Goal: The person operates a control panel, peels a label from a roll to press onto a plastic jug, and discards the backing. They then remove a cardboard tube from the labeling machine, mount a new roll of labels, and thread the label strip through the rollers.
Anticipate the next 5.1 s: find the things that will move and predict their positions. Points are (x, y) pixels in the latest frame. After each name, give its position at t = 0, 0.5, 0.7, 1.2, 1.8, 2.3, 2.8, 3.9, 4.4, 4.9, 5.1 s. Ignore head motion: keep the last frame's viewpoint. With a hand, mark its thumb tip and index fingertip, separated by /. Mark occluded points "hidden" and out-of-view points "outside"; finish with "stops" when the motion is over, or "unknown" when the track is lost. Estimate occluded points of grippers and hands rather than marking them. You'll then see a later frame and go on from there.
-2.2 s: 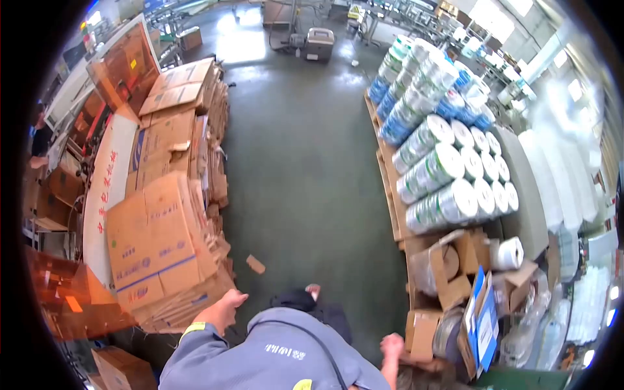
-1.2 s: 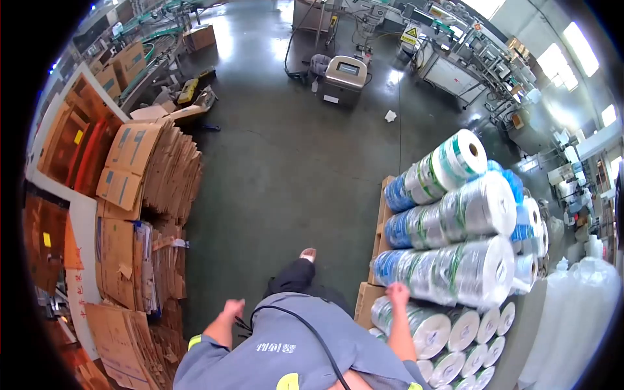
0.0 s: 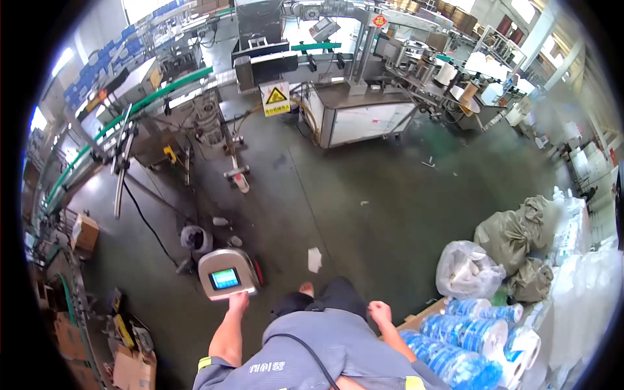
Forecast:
teal and white label: hidden hidden hidden hidden hidden hidden hidden (395, 24) (444, 52) (456, 65) (458, 66)
clear backing strip with brown end: hidden hidden hidden hidden hidden hidden hidden hidden (433, 48) (447, 58) (449, 61)
left hand: (245, 290)/(249, 298) (297, 76)/(299, 78) (288, 32)/(290, 34) (305, 19)/(306, 19) (308, 19)/(309, 19) (282, 23)/(285, 23) (387, 46)/(384, 43) (405, 35)/(404, 33) (436, 54)/(436, 53) (441, 44)/(437, 47) (447, 45)/(447, 54)
right hand: (371, 304)/(370, 305) (325, 96)/(319, 96) (302, 61)/(293, 66) (307, 41)/(304, 45) (307, 33)/(305, 39) (351, 70)/(354, 74) (392, 98)/(391, 101) (454, 85)/(451, 87) (450, 50)/(444, 55) (459, 66)/(460, 66) (461, 68)/(461, 66)

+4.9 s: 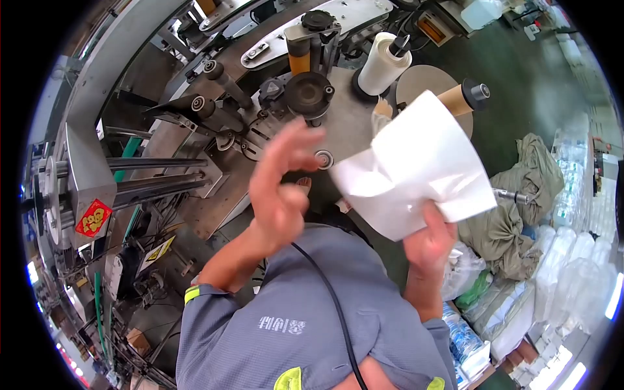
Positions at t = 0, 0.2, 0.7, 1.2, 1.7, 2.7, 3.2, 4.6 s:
teal and white label: (419, 171) (422, 189) (435, 193) (394, 170) (407, 177) (418, 179) (493, 278) (494, 318)
clear backing strip with brown end: (381, 115) (387, 143) (391, 127) (383, 118) (389, 129) (336, 115) (471, 254) hidden
left hand: (312, 201)/(308, 127) (366, 137)/(374, 124) (377, 122)/(382, 133) (370, 113)/(370, 124) (378, 122)/(378, 135) (320, 109)/(324, 119) (463, 265)/(465, 255) (486, 289)/(486, 288)
right hand: (426, 206)/(434, 172) (431, 226)/(440, 195) (448, 220)/(451, 193) (452, 247)/(503, 193) (413, 182)/(419, 181) (467, 198)/(464, 202) (503, 306)/(501, 303) (494, 332)/(490, 332)

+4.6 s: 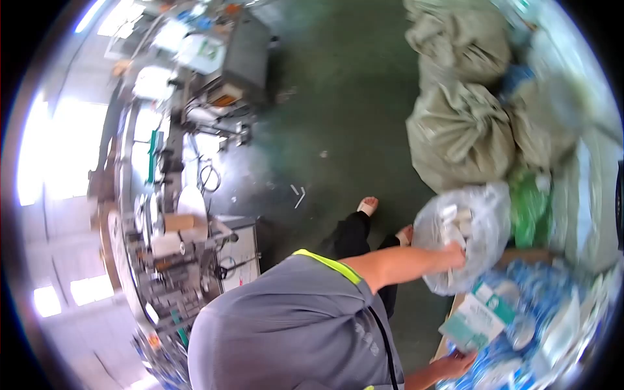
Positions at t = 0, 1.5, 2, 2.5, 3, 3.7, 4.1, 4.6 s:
teal and white label: (478, 317) (193, 339) (224, 322) (231, 326) (227, 353) (225, 353) (228, 358) (222, 342)
left hand: (461, 263)/(463, 259) (282, 365)/(284, 364) (247, 379)/(250, 377) (173, 373)/(174, 371) (157, 327)/(159, 325) (157, 323)/(160, 321) (156, 333)/(158, 332) (183, 369)/(186, 369)
right hand: (475, 351)/(475, 347) (187, 339)/(188, 337) (216, 318)/(217, 315) (227, 326)/(228, 326) (221, 351)/(225, 353) (220, 350)/(223, 350) (228, 355)/(233, 357) (218, 342)/(220, 341)

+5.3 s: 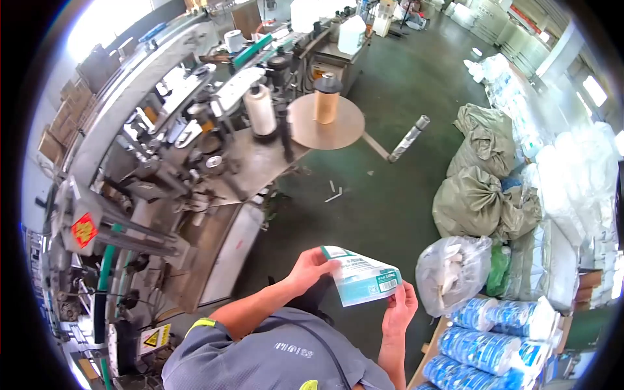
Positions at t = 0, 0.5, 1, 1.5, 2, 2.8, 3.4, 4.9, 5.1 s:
teal and white label: (363, 278) (477, 162) (439, 58) (380, 7) outside outside outside (313, 1) (310, 0)
left hand: (338, 263)/(341, 258) (468, 151)/(469, 147) (420, 75)/(419, 70) (365, 24)/(363, 25) (319, 13)/(317, 13) (313, 16)/(311, 16) (317, 13)/(315, 15) (312, 6)/(296, 11) (307, 6)/(290, 14)
right hand: (399, 287)/(395, 284) (478, 188)/(478, 189) (444, 82)/(433, 80) (380, 23)/(382, 24) (325, 10)/(325, 11) (318, 12)/(317, 13) outside (309, 14)/(304, 10) (302, 15)/(296, 12)

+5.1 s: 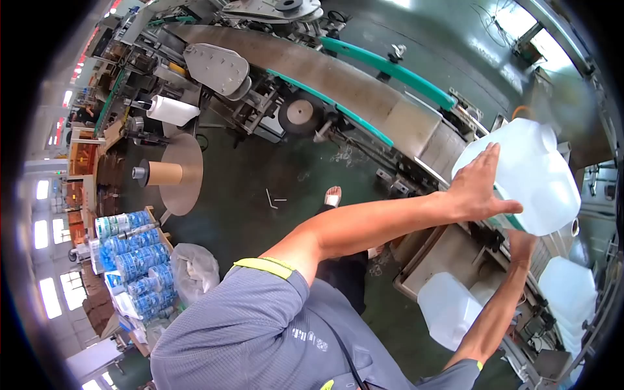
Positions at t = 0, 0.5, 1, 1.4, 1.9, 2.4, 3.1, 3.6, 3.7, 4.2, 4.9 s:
teal and white label: (507, 222) (375, 115) (297, 76) (288, 77) (265, 56) outside stops
white plastic jug: (522, 177) (395, 66) (315, 39) (310, 26) (273, 33) (142, 53) stops
left hand: (516, 212)/(491, 146) (370, 59)/(317, 31) (293, 29)/(260, 25) (276, 29)/(248, 30) (235, 323)/(241, 324) (307, 333)/(312, 335) (199, 323)/(202, 323) (162, 281)/(164, 280) (148, 277)/(151, 276) (128, 265)/(130, 264) (114, 237)/(116, 234)
right hand: (515, 201)/(530, 184) (428, 102)/(431, 102) outside outside (306, 48)/(311, 39) (251, 225)/(250, 217) (187, 242)/(190, 241) (125, 229)/(127, 225) (113, 230)/(114, 226) (105, 229)/(103, 228) (103, 236)/(108, 235)

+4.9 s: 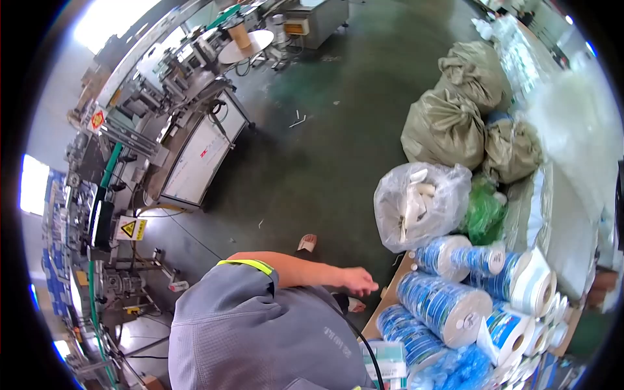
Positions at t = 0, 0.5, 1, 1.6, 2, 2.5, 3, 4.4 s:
roll of teal and white labels: (383, 364) (351, 179) (367, 60) (309, 4) (236, 1) (201, 24) stops
left hand: (378, 286)/(371, 291) (294, 120)/(298, 127) (285, 37)/(288, 41) (295, 5)/(296, 13) (245, 6)/(246, 10) (217, 24)/(221, 29) (209, 55)/(211, 60) (209, 56)/(206, 59)
right hand: (397, 367)/(392, 364) (357, 183)/(370, 183) (370, 59)/(379, 62) (314, 1)/(313, 2) outside (207, 16)/(198, 19) (192, 35)/(189, 38) (201, 22)/(181, 27)

